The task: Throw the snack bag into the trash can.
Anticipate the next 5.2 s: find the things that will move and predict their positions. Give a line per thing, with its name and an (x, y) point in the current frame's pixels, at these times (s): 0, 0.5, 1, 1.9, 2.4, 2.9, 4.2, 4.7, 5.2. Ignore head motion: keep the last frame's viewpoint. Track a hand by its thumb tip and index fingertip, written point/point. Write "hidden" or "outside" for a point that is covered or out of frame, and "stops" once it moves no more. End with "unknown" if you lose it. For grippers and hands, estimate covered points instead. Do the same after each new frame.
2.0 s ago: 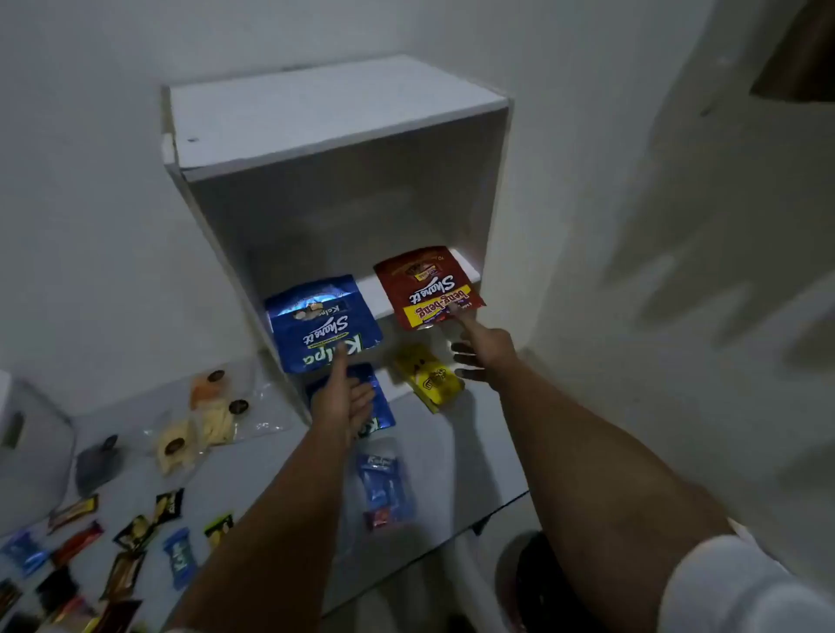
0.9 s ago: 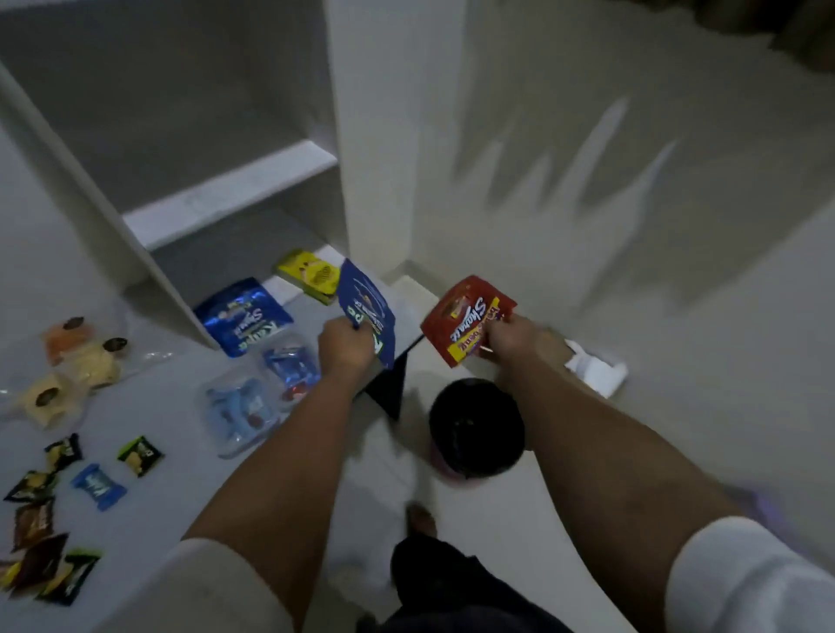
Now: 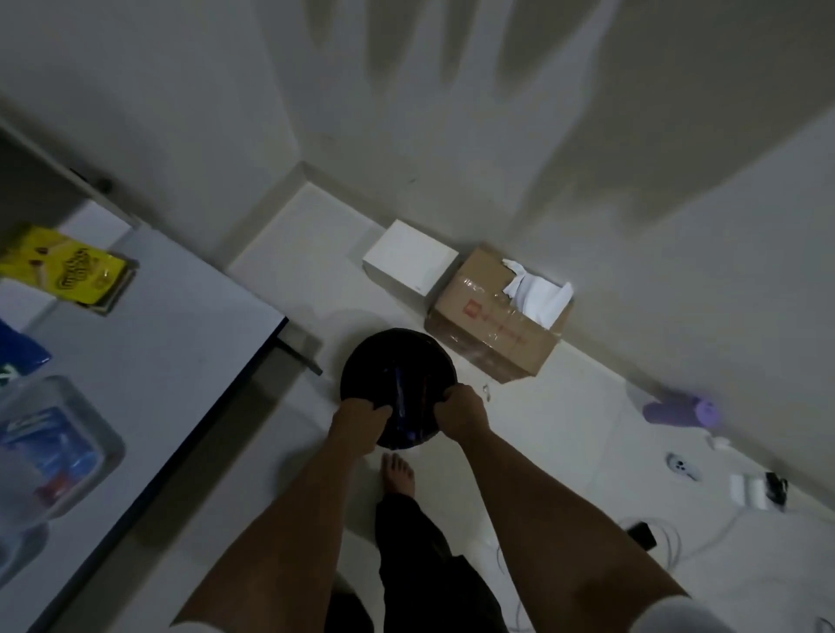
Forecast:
red Beng-Beng snack bag: (425, 402) (386, 385) (386, 385) (386, 385) (386, 385) (386, 385) (386, 385) (386, 385) hidden
blue Kalpa snack bag: (16, 352) (16, 352) (16, 352) outside outside outside (284, 426) (380, 424) (367, 432)
yellow snack bag: (65, 268) (65, 268) (65, 268) (44, 265) (73, 268) (51, 266) (383, 493) (418, 428) (373, 427)
left hand: (384, 408)/(379, 415) (297, 377)/(292, 386) (25, 381)/(27, 402) outside outside outside (208, 475)/(219, 485) (348, 437)/(352, 436) (268, 462)/(257, 458)
right hand: (447, 413)/(448, 417) (385, 372)/(393, 387) (205, 332)/(234, 327) outside/(79, 249) (34, 288)/(104, 247) (47, 267)/(72, 267) (392, 520)/(396, 518) (435, 441)/(444, 444) (381, 440)/(397, 447)

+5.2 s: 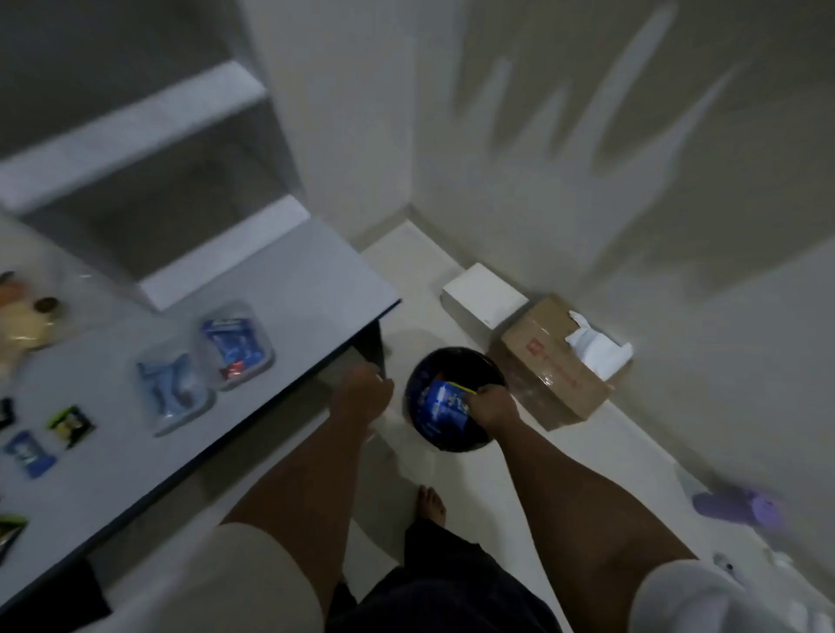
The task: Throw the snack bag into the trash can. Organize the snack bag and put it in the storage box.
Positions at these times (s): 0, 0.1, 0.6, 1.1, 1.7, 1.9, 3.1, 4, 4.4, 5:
left hand: (388, 382)/(378, 380) (351, 371)/(344, 372) (14, 490)/(18, 482) outside outside outside outside outside outside outside
right hand: (465, 397)/(473, 410) (434, 386)/(444, 400) (188, 409)/(202, 411) (12, 412)/(32, 409) outside outside outside outside outside outside

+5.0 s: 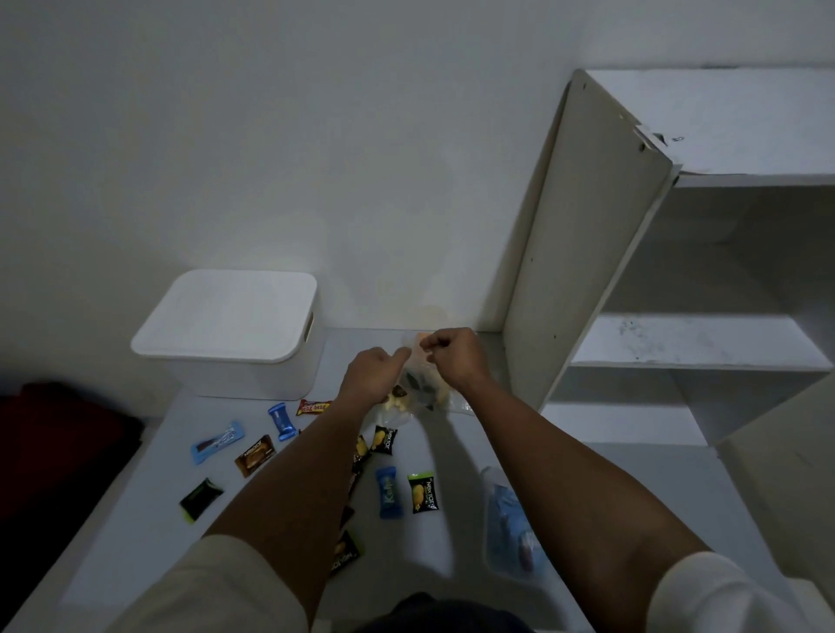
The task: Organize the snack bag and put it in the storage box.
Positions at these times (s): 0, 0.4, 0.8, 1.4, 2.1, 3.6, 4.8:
clear zip bag of dark snacks: (417, 378) (421, 385) (420, 391) (398, 399) (339, 391) (321, 392) (306, 437)
left hand: (404, 350)/(397, 373) (403, 351)/(403, 357) (398, 359)/(401, 368) (389, 349)/(387, 365) (353, 333)/(355, 353) (334, 351)/(342, 359) (318, 393)/(330, 402)
right hand: (440, 355)/(422, 352) (436, 337)/(427, 341) (435, 358)/(442, 363) (408, 360)/(413, 360) (368, 341)/(366, 348) (378, 359)/(372, 363) (362, 406)/(359, 407)

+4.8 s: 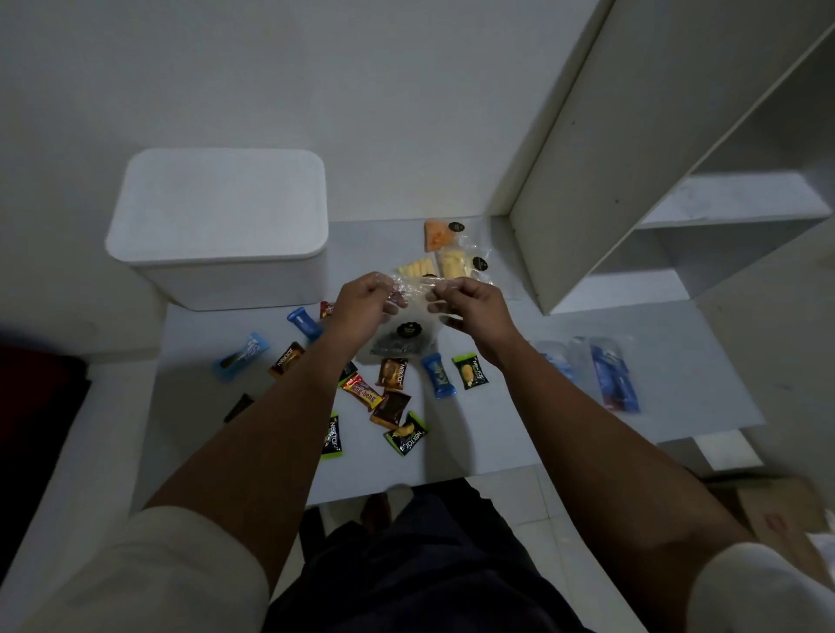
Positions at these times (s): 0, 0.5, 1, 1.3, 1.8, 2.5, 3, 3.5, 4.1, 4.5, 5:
left hand: (385, 283)/(399, 291) (398, 286)/(411, 297) (389, 274)/(402, 287) (385, 260)/(397, 277) (388, 260)/(401, 276) (395, 266)/(407, 287) (401, 262)/(409, 287) (392, 255)/(398, 277) (410, 256)/(409, 275) (409, 274)/(413, 283) (409, 279)/(413, 289)
right hand: (440, 290)/(435, 292) (429, 291)/(431, 294) (432, 285)/(435, 294) (440, 278)/(445, 285) (449, 274)/(447, 281) (424, 280)/(429, 289) (422, 276)/(425, 283) (427, 272)/(427, 284) (422, 282)/(418, 286) (426, 282)/(423, 286) (429, 287)/(425, 295)

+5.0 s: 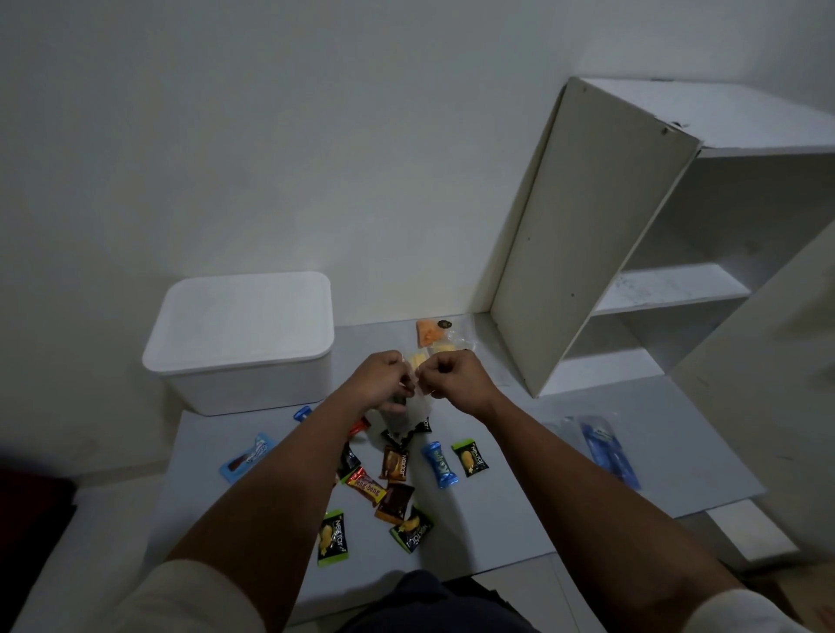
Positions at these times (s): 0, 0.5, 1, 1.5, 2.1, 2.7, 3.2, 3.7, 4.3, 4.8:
clear zip bag of dark snacks: (412, 406) (414, 391) (405, 397) (403, 400) (413, 400) (412, 396) (413, 358) (397, 313) (366, 299) (361, 295)
left hand: (407, 369)/(410, 377) (409, 360)/(411, 368) (410, 360)/(408, 371) (405, 356)/(410, 367) (408, 365)/(415, 373) (399, 353)/(404, 369) (401, 328)/(410, 336) (378, 321)/(383, 320) (351, 315)/(340, 311) (403, 333)/(391, 326)
right hand: (424, 374)/(421, 382) (427, 367)/(420, 368) (420, 368)/(416, 367) (426, 363)/(420, 369) (423, 370)/(423, 379) (422, 365)/(415, 371) (421, 351)/(413, 353) (405, 306)/(401, 309) (380, 308)/(376, 302) (456, 310)/(453, 308)

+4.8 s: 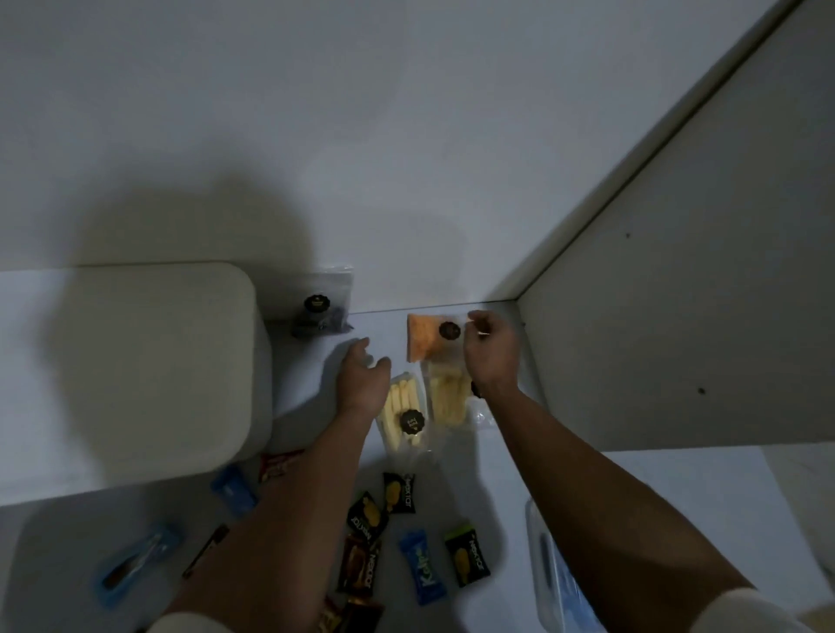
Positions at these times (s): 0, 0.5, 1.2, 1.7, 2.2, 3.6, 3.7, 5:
clear zip bag of orange snacks: (441, 334) (443, 331) (420, 360) (394, 447) (375, 508) (378, 508) (378, 517) (378, 526)
left hand: (384, 359)/(367, 338) (426, 352)/(425, 349) (426, 332)/(418, 366) (389, 461)/(352, 507) (353, 523)/(359, 516) (344, 490)/(350, 518) (353, 496)/(367, 521) (318, 523)/(349, 524)
right hand: (471, 327)/(467, 319) (482, 326)/(492, 338) (425, 358)/(427, 349) (442, 445)/(438, 437) (389, 509)/(393, 499) (411, 515)/(415, 528) (408, 520)/(415, 533) (451, 534)/(452, 546)

